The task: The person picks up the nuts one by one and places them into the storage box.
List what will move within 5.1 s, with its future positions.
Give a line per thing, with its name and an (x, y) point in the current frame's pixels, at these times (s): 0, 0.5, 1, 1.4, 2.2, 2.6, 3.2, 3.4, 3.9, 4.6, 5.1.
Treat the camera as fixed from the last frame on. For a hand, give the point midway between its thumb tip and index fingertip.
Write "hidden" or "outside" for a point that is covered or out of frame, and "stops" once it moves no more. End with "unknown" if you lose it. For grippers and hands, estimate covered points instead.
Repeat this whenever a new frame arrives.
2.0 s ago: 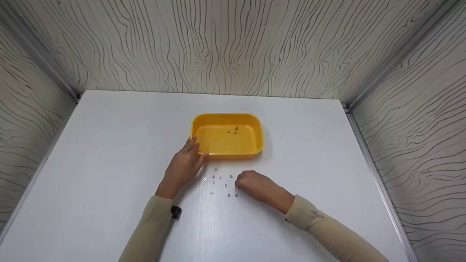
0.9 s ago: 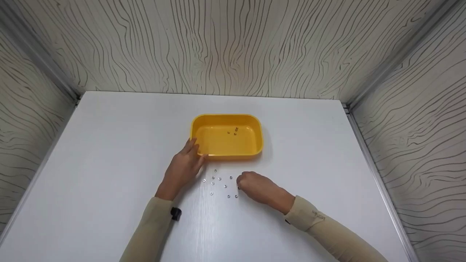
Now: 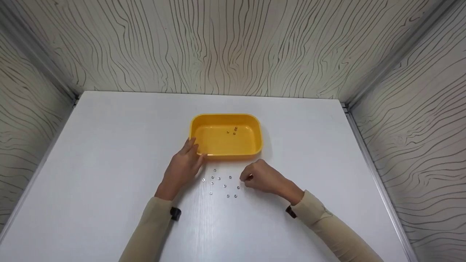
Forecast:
small metal nut: (242, 180) (243, 160) (247, 142) (249, 128) (248, 128) (236, 136) stops
right hand: (248, 187) (249, 165) (253, 145) (257, 133) (257, 132) (259, 133) (246, 169) (244, 183) (242, 194) (245, 199) (244, 199)

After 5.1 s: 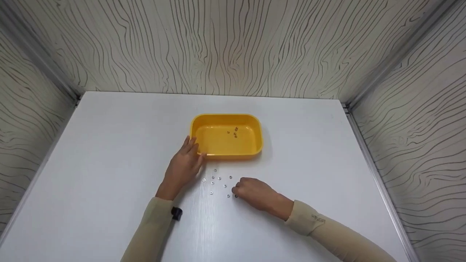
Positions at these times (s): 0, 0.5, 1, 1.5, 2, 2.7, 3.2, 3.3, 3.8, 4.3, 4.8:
small metal nut: hidden hidden hidden hidden (240, 183) (250, 151) (244, 131) (244, 128) (244, 129) (246, 128) (240, 134)
right hand: (244, 199) (245, 200) (247, 200) (246, 198) (249, 188) (255, 158) (250, 136) (250, 132) stops

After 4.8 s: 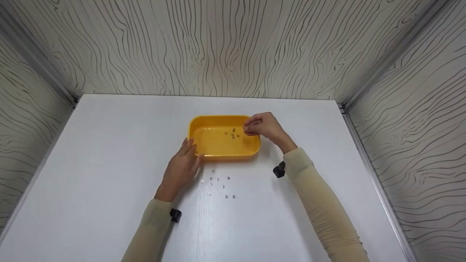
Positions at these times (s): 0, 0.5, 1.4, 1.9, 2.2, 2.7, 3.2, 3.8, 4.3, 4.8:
right hand: (250, 133) (251, 142) (237, 178) (233, 186) (234, 187) (234, 187) (234, 187) (234, 189) (234, 187) (236, 183)

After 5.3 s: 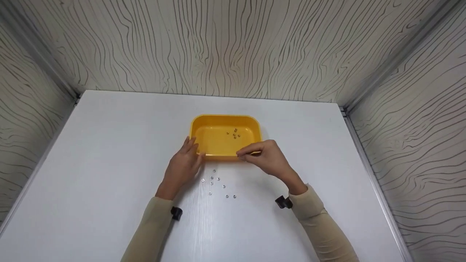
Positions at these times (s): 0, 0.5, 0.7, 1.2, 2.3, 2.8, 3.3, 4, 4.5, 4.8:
small metal nut: (238, 156) (251, 131) (252, 128) (249, 129) (249, 142) stops
right hand: (244, 162) (257, 137) (258, 133) (256, 133) (255, 145) (247, 178) (240, 204) (242, 211) stops

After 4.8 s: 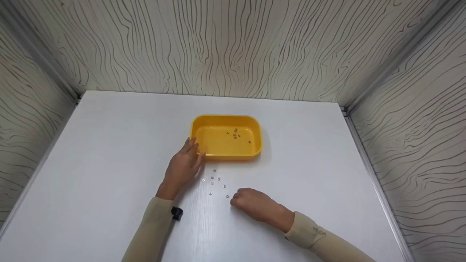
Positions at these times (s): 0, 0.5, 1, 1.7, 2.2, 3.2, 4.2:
small metal nut: hidden hidden (236, 205) (244, 173) (253, 130) (251, 129) (250, 149)
right hand: (243, 210) (245, 209) (245, 210) (251, 179) (259, 136) (258, 131) (242, 189)

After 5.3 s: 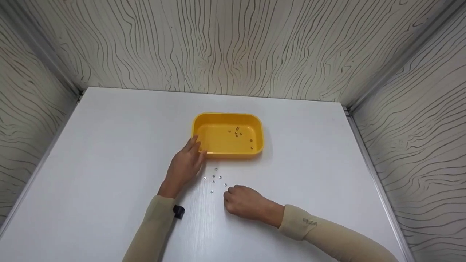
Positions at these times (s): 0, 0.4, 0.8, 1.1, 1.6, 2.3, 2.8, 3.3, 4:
small metal nut: hidden hidden hidden hidden hidden (232, 203) (230, 195) (237, 166) (247, 134)
right hand: (236, 204) (236, 203) (238, 203) (240, 206) (243, 206) (241, 206) (239, 201) (244, 172) (254, 137)

